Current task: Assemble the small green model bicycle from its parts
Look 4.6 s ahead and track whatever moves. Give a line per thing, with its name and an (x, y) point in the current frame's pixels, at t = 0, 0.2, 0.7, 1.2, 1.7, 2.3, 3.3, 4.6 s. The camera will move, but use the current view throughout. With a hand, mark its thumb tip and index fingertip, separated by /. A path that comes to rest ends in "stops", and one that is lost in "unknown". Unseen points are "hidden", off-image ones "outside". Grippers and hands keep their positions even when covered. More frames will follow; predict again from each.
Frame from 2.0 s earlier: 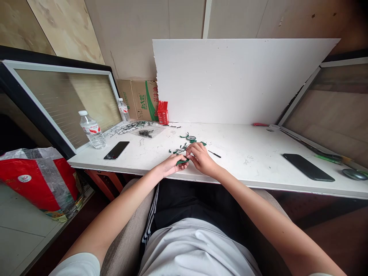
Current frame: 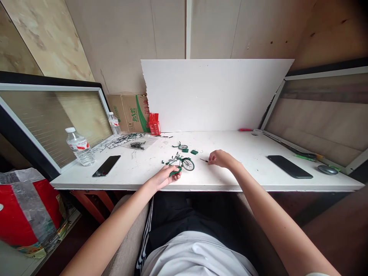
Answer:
small black screwdriver: (206, 161) (205, 160) (193, 147) (190, 154) (185, 157) (185, 160) (184, 164) (185, 166)
right hand: (210, 162)/(210, 162) (209, 161)/(209, 162) (197, 147)/(198, 146) (191, 153)/(188, 153) (186, 158)/(181, 157) (189, 158)/(183, 160) (186, 160)/(181, 162) (191, 163)/(178, 163)

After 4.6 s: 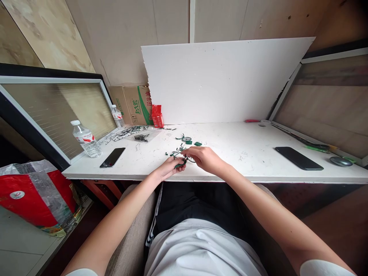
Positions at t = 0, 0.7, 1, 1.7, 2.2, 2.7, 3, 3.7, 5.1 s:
right hand: (195, 155)/(181, 155) (186, 156)/(184, 156) (184, 159)/(187, 159) (187, 155)/(182, 155) (186, 158)/(186, 157) (186, 156)/(184, 156) (188, 156)/(182, 156) (185, 159)/(182, 158) (185, 158)/(181, 158)

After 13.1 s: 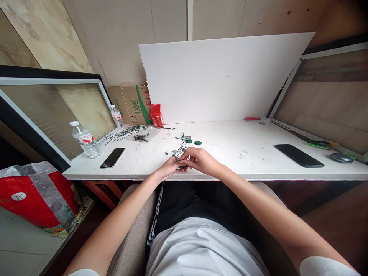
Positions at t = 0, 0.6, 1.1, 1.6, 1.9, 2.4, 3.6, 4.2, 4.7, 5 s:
small black screwdriver: (189, 159) (189, 159) (188, 160) (188, 160) (188, 160) (188, 160) (188, 160) (187, 155) (191, 145) (193, 153)
left hand: (189, 162)/(188, 164) (189, 162)/(188, 164) (189, 162)/(188, 165) (189, 162)/(189, 164) (189, 162)/(188, 165) (189, 161)/(187, 165) (189, 163)/(187, 165) (187, 162)/(186, 163) (185, 158)/(185, 161) (182, 154)/(183, 156)
right hand: (181, 162)/(181, 161) (181, 162)/(180, 161) (181, 163)/(180, 162) (180, 163)/(179, 162) (180, 164)/(179, 163) (179, 164)/(179, 163) (179, 165)/(180, 163) (185, 155)/(181, 154) (194, 147)/(189, 145) (190, 154)/(189, 150)

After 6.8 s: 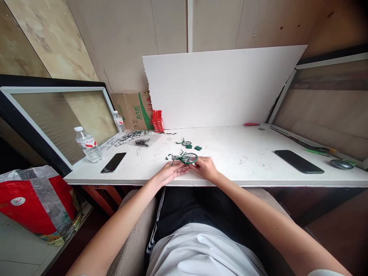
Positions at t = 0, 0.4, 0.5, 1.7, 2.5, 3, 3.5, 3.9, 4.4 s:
green model bicycle frame with wheel: (183, 158) (183, 159) (184, 159) (165, 154) (160, 153) (159, 154) (159, 154) (164, 154) (170, 157)
small black screwdriver: hidden hidden hidden (202, 151) (201, 152) (195, 153) stops
small gray bicycle part: hidden hidden hidden (176, 156) (176, 156) (176, 156) (176, 158) (176, 159) (182, 162)
left hand: (184, 163)/(185, 163) (187, 170)/(187, 163) (186, 171)/(187, 163) (168, 153)/(169, 151) (158, 156)/(163, 149) (157, 155)/(160, 149) (159, 155)/(159, 149) (166, 154)/(165, 151) (172, 156)/(171, 152)
right hand: (192, 162)/(197, 167) (193, 162)/(196, 165) (193, 163)/(195, 165) (200, 156)/(200, 157) (198, 157)/(198, 158) (182, 164)/(180, 161) unknown

